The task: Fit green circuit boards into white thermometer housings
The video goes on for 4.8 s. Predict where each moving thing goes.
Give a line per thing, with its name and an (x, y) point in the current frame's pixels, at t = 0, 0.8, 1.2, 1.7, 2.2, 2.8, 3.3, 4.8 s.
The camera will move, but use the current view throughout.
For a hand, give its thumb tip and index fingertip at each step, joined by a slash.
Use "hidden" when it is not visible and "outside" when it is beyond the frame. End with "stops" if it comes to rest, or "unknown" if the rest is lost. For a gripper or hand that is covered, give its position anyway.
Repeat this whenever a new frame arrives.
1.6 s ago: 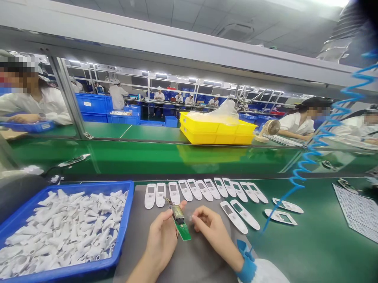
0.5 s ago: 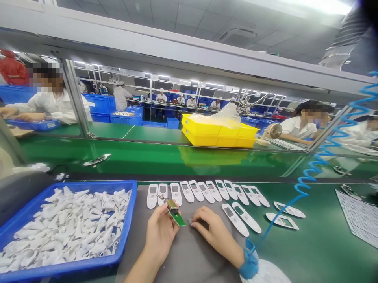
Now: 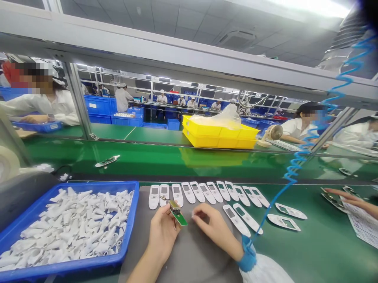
white thermometer housing: (178, 194) (178, 194) (178, 194) (178, 194) (180, 198) (190, 212) (192, 202) (177, 219)
left hand: (172, 203)/(176, 202) (169, 203)/(173, 203) (170, 204)/(174, 204) (169, 203)/(173, 203) (171, 202)/(177, 202) (178, 204)/(185, 202) (179, 203)/(181, 196) (183, 210)/(182, 208)
right hand: (197, 215)/(194, 216) (177, 177)/(176, 178) (182, 177)/(179, 178) (175, 194)/(178, 194) (184, 204)/(184, 202) (192, 205)/(189, 206) (193, 205)/(190, 201) (189, 207)/(185, 215)

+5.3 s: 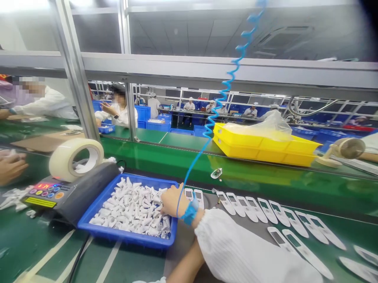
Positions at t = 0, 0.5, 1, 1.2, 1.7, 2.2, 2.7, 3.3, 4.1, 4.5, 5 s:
green circuit board with display: (215, 223) (216, 232) (225, 224) (228, 228) (227, 227) (227, 226) (222, 221) (227, 224) (227, 227) (227, 227) (229, 225)
white thermometer housing: (217, 230) (218, 237) (227, 227) (230, 231) (228, 231) (229, 230) (223, 225) (227, 227) (229, 231) (228, 231) (231, 229)
white plastic probe tip: hidden (185, 191) (239, 207) (242, 211) (240, 209) (239, 211) (235, 220) (236, 213) (234, 212) (233, 212) (237, 214)
right hand: (161, 207)/(163, 204) (186, 193)/(182, 186) (245, 205)/(242, 203) (244, 207)/(240, 205) (243, 207)/(237, 204) (242, 209)/(237, 207) (237, 216)/(233, 219) (239, 209)/(235, 214) (239, 210)/(235, 216) (235, 210)/(233, 216) (235, 216)/(232, 225)

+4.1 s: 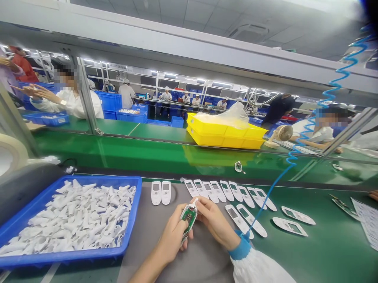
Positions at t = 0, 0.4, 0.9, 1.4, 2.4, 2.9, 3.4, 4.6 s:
green circuit board with display: (188, 219) (188, 218) (190, 216) (190, 216) (180, 212) (175, 209) hidden hidden
white thermometer housing: (189, 222) (189, 222) (190, 220) (192, 220) (182, 216) (178, 214) (180, 217) (191, 214)
white plastic probe tip: (193, 204) (193, 203) (196, 204) (197, 202) (181, 196) (173, 194) (178, 193) (190, 190)
left hand: (187, 222)/(193, 209) (187, 218)/(190, 205) (190, 220)/(185, 199) (190, 217)/(185, 198) unknown
right hand: (197, 201)/(194, 207) (194, 201)/(193, 207) (194, 207)/(192, 216) (194, 204)/(197, 217) outside unknown

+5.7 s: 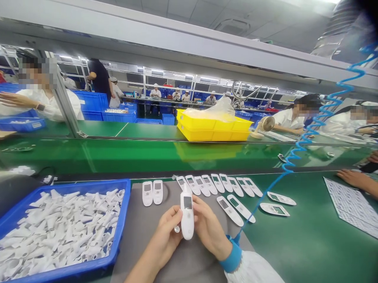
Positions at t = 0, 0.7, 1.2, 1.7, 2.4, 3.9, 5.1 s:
green circuit board with display: hidden hidden hidden (169, 207) (167, 213) (178, 207) (179, 213)
white thermometer housing: (187, 215) (189, 219) (178, 213) (171, 211) (169, 216) (181, 208) (181, 215)
white plastic probe tip: (185, 189) (190, 192) (165, 193) (161, 191) (157, 194) (160, 205) (166, 204)
left hand: (183, 209)/(190, 211) (187, 213)/(191, 217) (180, 207)/(176, 212) (174, 201)/(172, 204) (174, 201)/(176, 193) (181, 208)/(178, 206) (182, 212)/(182, 205)
right hand: (193, 202)/(187, 198) (187, 204)/(188, 195) (185, 203)/(180, 197) (181, 212)/(172, 213) (176, 225)/(171, 223) (183, 212)/(182, 211) (185, 210)/(181, 208)

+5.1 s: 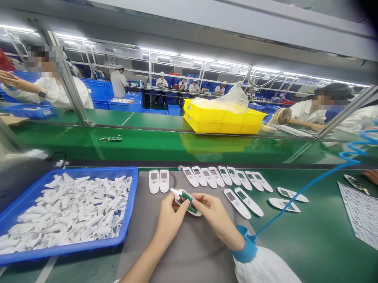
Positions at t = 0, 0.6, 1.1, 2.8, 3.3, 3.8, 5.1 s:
green circuit board with display: (188, 202) (189, 203) (186, 200) (240, 151) stops
white thermometer housing: (190, 204) (191, 205) (189, 202) (241, 153) stops
white plastic probe tip: (175, 193) (176, 194) (173, 191) (232, 147) stops
green circuit board with display: (112, 139) (112, 139) (112, 139) (112, 139) (134, 140) (131, 144) (203, 193)
left hand: (189, 201)/(188, 194) (189, 201)/(187, 192) (184, 197)/(180, 186) (177, 196)/(174, 191) unknown
right hand: (192, 199)/(188, 197) (191, 200)/(188, 199) (195, 200)/(187, 195) (164, 154)/(165, 151) (156, 147)/(157, 143) (156, 149)/(157, 148) (200, 201)/(197, 201)

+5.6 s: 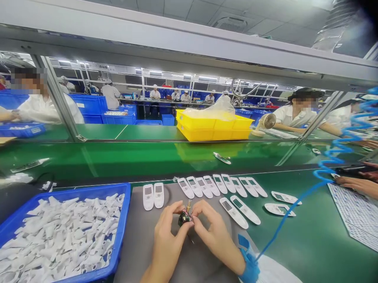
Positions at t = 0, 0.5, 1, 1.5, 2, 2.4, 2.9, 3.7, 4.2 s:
green circuit board with display: (186, 219) (187, 220) (186, 219) (173, 218) (158, 220) (160, 222) (166, 222) (178, 224) (178, 218)
white thermometer housing: (185, 188) (185, 188) (185, 188) (185, 188) (185, 188) (185, 188) (185, 188) (189, 228) (193, 214)
left hand: (188, 221)/(182, 203) (190, 222)/(182, 202) (191, 220)/(189, 207) (169, 206)/(175, 201) (160, 203)/(168, 201) (160, 202)/(169, 199) (164, 204)/(171, 200) (176, 206)/(184, 208) (177, 207)/(175, 202)
right hand: (194, 217)/(195, 222) (192, 212)/(195, 221) (196, 212)/(198, 224) (192, 198)/(189, 209) (169, 179)/(171, 181) (172, 172)/(173, 176) (184, 193)/(184, 195) (191, 233)/(191, 218) (191, 224)/(189, 213)

